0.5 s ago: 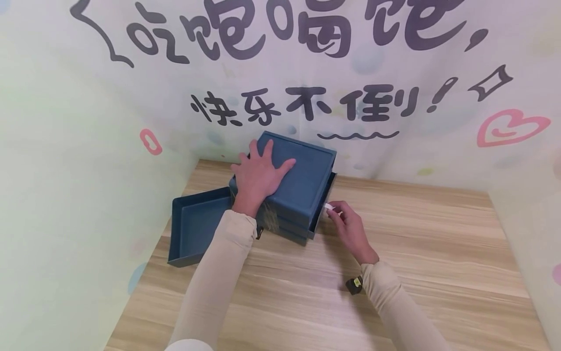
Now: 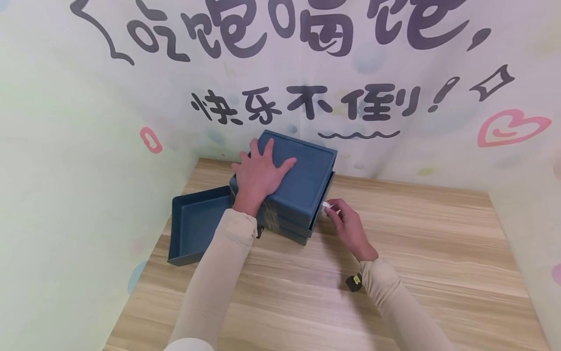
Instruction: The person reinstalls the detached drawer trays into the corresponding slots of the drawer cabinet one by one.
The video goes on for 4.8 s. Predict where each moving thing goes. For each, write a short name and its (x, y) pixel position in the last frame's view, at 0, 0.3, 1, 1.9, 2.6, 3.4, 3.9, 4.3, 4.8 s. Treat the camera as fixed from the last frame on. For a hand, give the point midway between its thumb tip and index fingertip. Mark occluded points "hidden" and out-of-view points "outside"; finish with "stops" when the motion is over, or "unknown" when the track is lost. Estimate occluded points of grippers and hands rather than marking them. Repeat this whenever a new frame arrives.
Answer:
right hand: (325, 207) (324, 207) (322, 206) (337, 198) (346, 159) (332, 151) stops

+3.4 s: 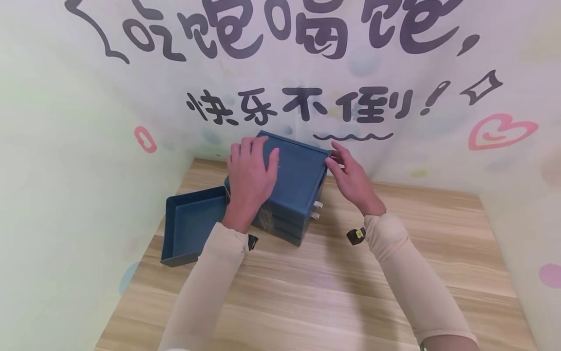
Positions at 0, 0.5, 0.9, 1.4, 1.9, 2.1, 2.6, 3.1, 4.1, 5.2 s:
blue drawer cabinet: (282, 187) (282, 187) (280, 186) (280, 186) (285, 185) (286, 185) (289, 185) (294, 186) (304, 185) (307, 186)
left hand: (270, 145) (242, 177) (213, 202) (196, 237) (201, 261) (199, 261) (200, 260) (201, 264) stops
right hand: (327, 152) (325, 152) (325, 153) (327, 155) (333, 158) (334, 159) (339, 162) (345, 166) (357, 177) (351, 168)

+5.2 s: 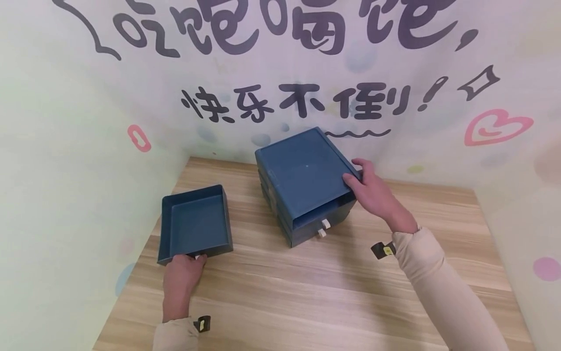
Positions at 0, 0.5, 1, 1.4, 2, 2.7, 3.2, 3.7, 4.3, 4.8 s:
blue drawer cabinet: (305, 184) (306, 184) (306, 183) (310, 184) (321, 187) (329, 191) (330, 190) (330, 190) (330, 190) (335, 191)
right hand: (349, 166) (333, 154) (334, 151) (339, 154) (351, 160) (357, 165) (356, 161) (355, 153) (357, 154) (366, 159)

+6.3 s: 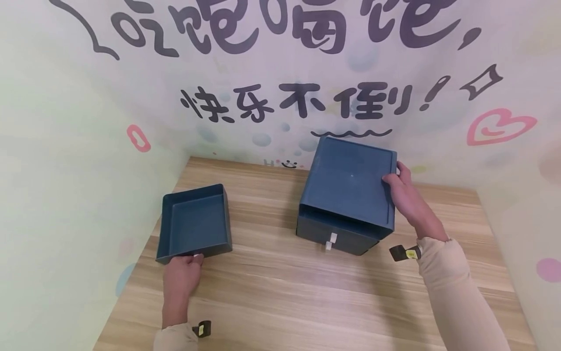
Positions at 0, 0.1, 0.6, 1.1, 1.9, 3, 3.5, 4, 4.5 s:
blue drawer cabinet: (348, 194) (348, 194) (347, 194) (347, 194) (351, 195) (363, 196) (367, 195) (370, 194) (373, 193)
blue drawer tray with white pull tab: (195, 223) (196, 222) (200, 220) (205, 219) (214, 212) (235, 210) (243, 209) (254, 208) (265, 208)
left hand: (199, 263) (198, 263) (199, 256) (200, 252) (204, 248) (215, 245) (220, 244) (225, 241) (231, 237)
right hand: (392, 165) (392, 162) (389, 152) (389, 155) (400, 162) (421, 176) (427, 181) (433, 186) (439, 189)

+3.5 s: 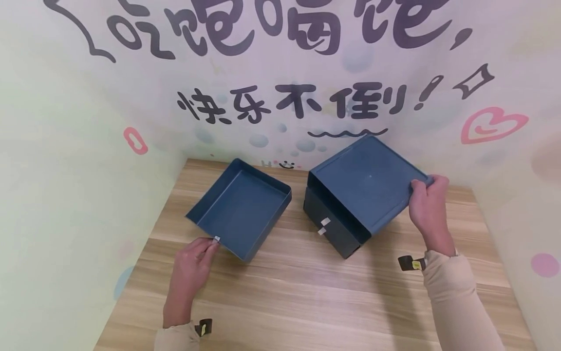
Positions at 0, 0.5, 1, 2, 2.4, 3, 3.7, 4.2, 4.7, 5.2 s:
blue drawer tray with white pull tab: (241, 210) (252, 209) (263, 208) (279, 209) (286, 214) (293, 214) (296, 212) (299, 214) (301, 211) (304, 212)
left hand: (218, 244) (224, 242) (229, 238) (240, 237) (245, 236) (250, 235) (255, 233) (256, 235) (258, 230) (262, 229)
right hand: (422, 180) (429, 184) (434, 187) (427, 176) (429, 179) stops

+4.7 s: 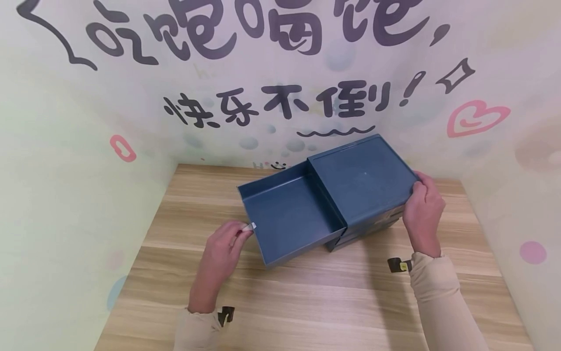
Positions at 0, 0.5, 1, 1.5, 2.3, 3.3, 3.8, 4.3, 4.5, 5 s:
blue drawer tray with white pull tab: (292, 212) (295, 212) (298, 211) (301, 210) (305, 209) (308, 208) (310, 207) (312, 205) stops
left hand: (249, 232) (253, 231) (258, 227) (266, 224) (274, 220) (278, 217) (284, 215) (290, 212) (293, 211) (299, 210)

